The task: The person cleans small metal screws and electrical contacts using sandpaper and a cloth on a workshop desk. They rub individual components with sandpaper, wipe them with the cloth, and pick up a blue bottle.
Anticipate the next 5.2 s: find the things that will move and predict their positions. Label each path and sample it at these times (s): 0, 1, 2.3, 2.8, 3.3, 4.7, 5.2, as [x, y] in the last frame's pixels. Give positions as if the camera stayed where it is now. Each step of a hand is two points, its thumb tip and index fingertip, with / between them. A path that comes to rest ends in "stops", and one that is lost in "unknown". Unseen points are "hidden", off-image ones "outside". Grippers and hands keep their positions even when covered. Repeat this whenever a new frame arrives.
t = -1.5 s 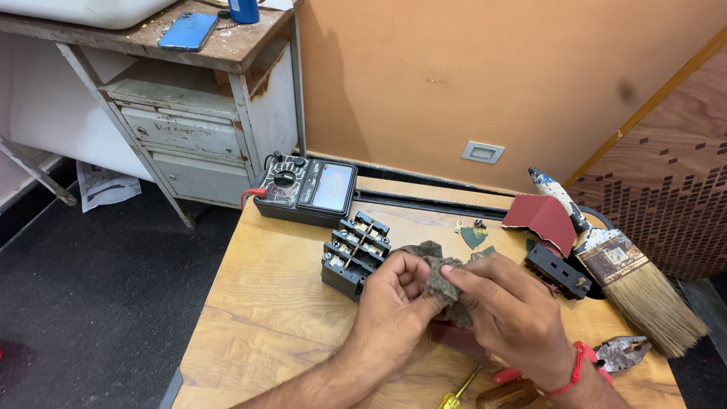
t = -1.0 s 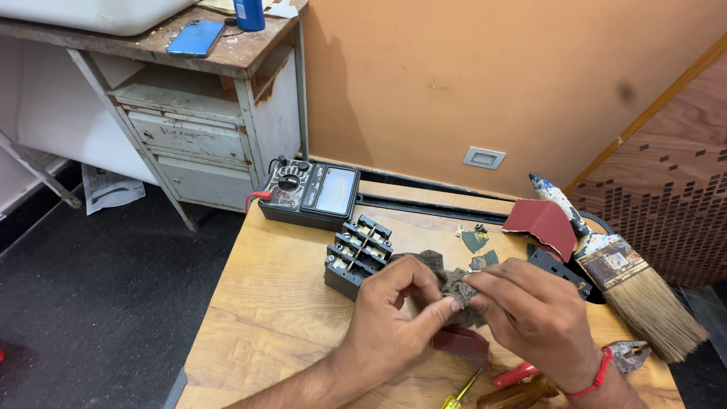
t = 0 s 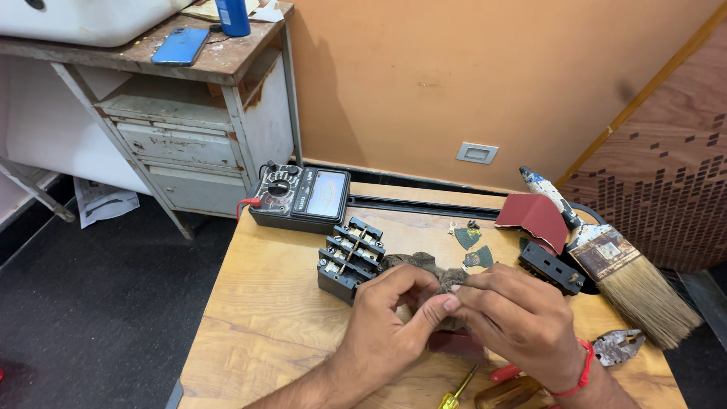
grey-brown cloth rag: [437, 284] [456, 284] [447, 290] [452, 299] [466, 267] [459, 259] [459, 259]
blue plastic flip-top bottle: [232, 14] [232, 14] [232, 14] [232, 14] [232, 14] outside outside
left hand: [450, 301]/[435, 293] [441, 294]/[448, 280] [436, 283]/[440, 268] [447, 294]/[443, 290] [439, 283]/[428, 273] outside outside
right hand: [452, 301]/[462, 291] [466, 284]/[472, 268] [461, 295]/[471, 270] [466, 294]/[467, 278] [496, 261]/[487, 229] outside/[492, 401] outside/[491, 408]

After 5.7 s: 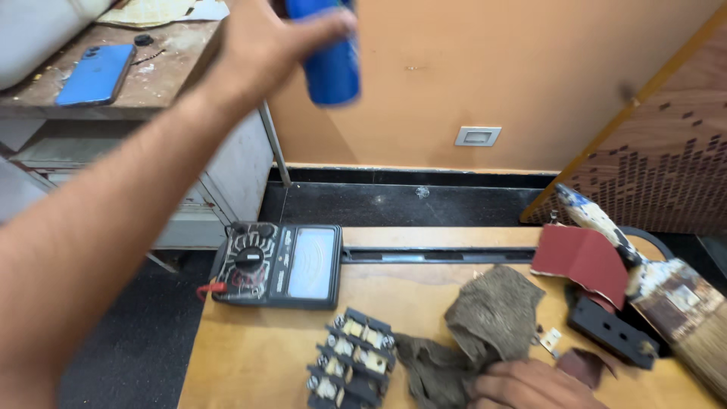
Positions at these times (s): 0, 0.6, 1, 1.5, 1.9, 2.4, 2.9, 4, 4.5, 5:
grey-brown cloth rag: [477, 335] [477, 335] [477, 335] [477, 335] [477, 335] [477, 335] [477, 335] hidden [436, 113] [406, 222]
blue plastic flip-top bottle: [326, 40] [410, 139] [402, 158] [405, 170] [428, 199] [442, 207] [429, 194] [386, 172] [363, 158] [349, 167]
left hand: [345, 31]/outside [418, 194]/[388, 123] [424, 206]/[386, 126] [420, 199]/[392, 123] [439, 230]/[420, 160] [442, 237]/[429, 166] [439, 228]/[424, 155] [406, 195]/[374, 130] [389, 177]/[351, 128] [378, 186]/[339, 137]
right hand: [463, 394]/[466, 375] [422, 316]/[429, 301] [433, 286]/[436, 270] [450, 249]/[457, 238] [502, 212]/[491, 210] [451, 208]/[476, 161] [452, 149]/[468, 142] unknown

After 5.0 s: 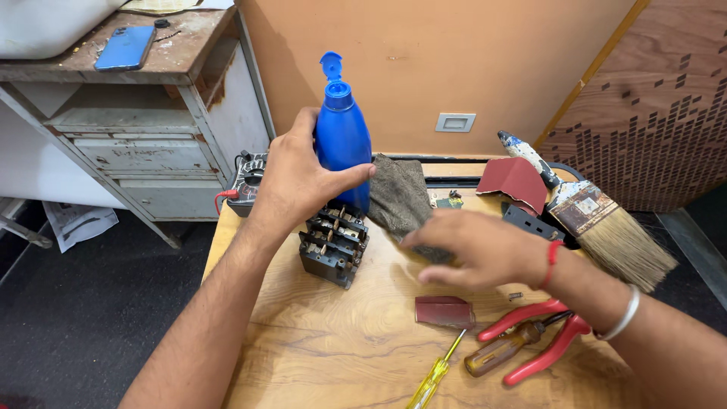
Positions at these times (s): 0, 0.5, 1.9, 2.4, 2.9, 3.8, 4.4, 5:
dark green sandpaper scrap: [460, 228] [457, 228] [483, 267] [496, 246] [484, 219] [496, 209] [501, 224] [475, 259]
small metal screw: hidden hidden [443, 237] [460, 243] [480, 250] [452, 256] [450, 258] [453, 266]
left hand: [373, 168]/[332, 117] [375, 164]/[287, 69] [417, 247]/[423, 240] [415, 257]/[425, 234] [466, 268]/[469, 242] [446, 261]/[446, 258] [442, 263]/[453, 259] [446, 271]/[450, 264]
right hand: [424, 270]/[411, 239] [469, 233]/[465, 215] [490, 271]/[507, 270] [506, 245]/[515, 249] [500, 211]/[462, 221] [501, 219]/[506, 205] [506, 235]/[507, 223] [474, 266]/[479, 236]

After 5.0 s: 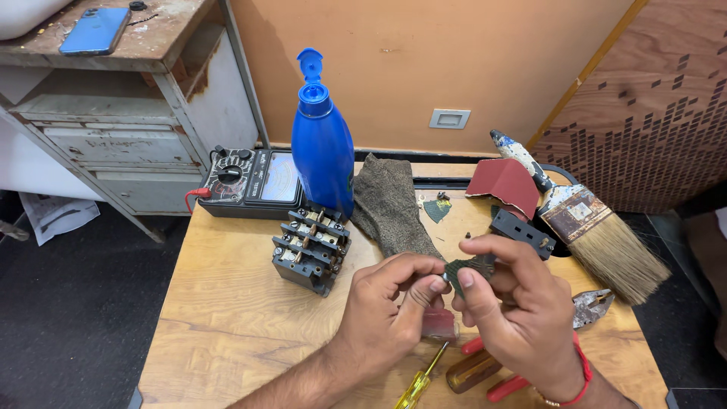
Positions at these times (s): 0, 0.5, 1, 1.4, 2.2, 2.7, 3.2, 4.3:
dark green sandpaper scrap: [468, 270] [468, 266] [468, 259] [468, 254] [470, 254] [473, 253] [473, 251] [479, 266]
small metal screw: [444, 277] [448, 273] [449, 265] [451, 264] [452, 264] [457, 268] stops
left hand: [437, 281]/[442, 274] [432, 278]/[439, 271] [431, 271]/[436, 266] [436, 267]/[438, 267] [440, 264]/[439, 266] [446, 269]/[447, 269] [444, 268]/[444, 268] [456, 264]/[457, 265]
right hand: [467, 276]/[473, 244] [468, 259]/[477, 247] [469, 258]/[481, 244] [466, 248]/[474, 237] [469, 246]/[477, 235] [471, 244]/[478, 234] [475, 246]/[483, 236] [482, 261]/[479, 247]

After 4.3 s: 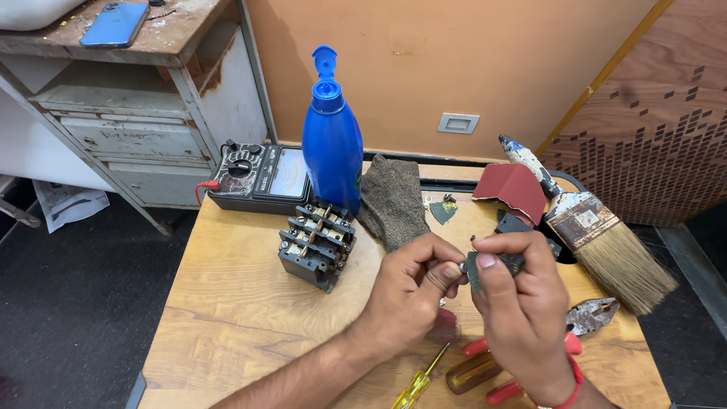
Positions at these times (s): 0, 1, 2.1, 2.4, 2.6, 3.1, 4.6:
dark green sandpaper scrap: [484, 267] [470, 260] [464, 252] [463, 259] [463, 247] [520, 245] [490, 270]
small metal screw: [462, 268] [451, 257] [448, 253] [446, 252] [451, 255] [463, 264] [473, 273]
left hand: [460, 265]/[462, 266] [441, 258]/[439, 260] [438, 253]/[435, 258] [436, 253]/[435, 258] [451, 273]/[449, 271] [458, 262]/[463, 264] [471, 278]/[467, 275]
right hand: [486, 262]/[484, 248] [467, 254]/[469, 245] [463, 244]/[461, 237] [467, 246]/[467, 238] [467, 239]/[466, 232] [535, 234]/[525, 208] [496, 273]/[510, 266]

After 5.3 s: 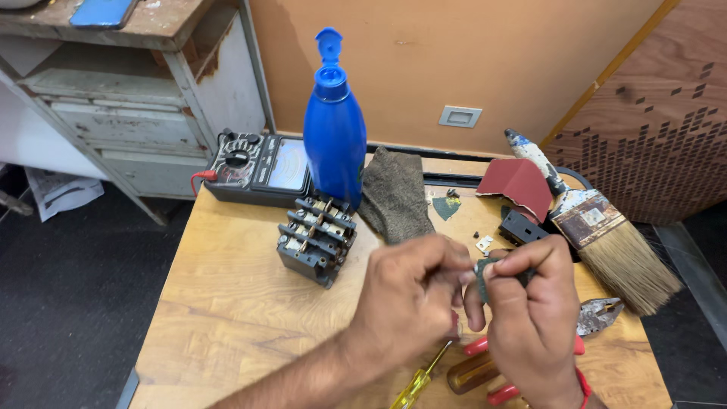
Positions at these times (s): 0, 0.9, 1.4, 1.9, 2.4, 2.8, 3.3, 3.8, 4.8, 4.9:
left hand: [458, 270]/[468, 274] [465, 275]/[469, 283] [458, 270]/[463, 269] [458, 271]/[458, 272] [455, 271]/[460, 272] [454, 265]/[455, 268] [461, 278]/[463, 281] [461, 286]/[466, 285] [461, 268]/[462, 267] [466, 285]/[469, 287]
right hand: [494, 275]/[506, 271] [498, 262]/[507, 259] [489, 266]/[500, 263] [486, 268]/[495, 266] [490, 271]/[502, 265] [486, 271]/[497, 267] [486, 270]/[496, 266] [490, 266]/[499, 263] [491, 266]/[504, 264] [492, 261]/[504, 258]

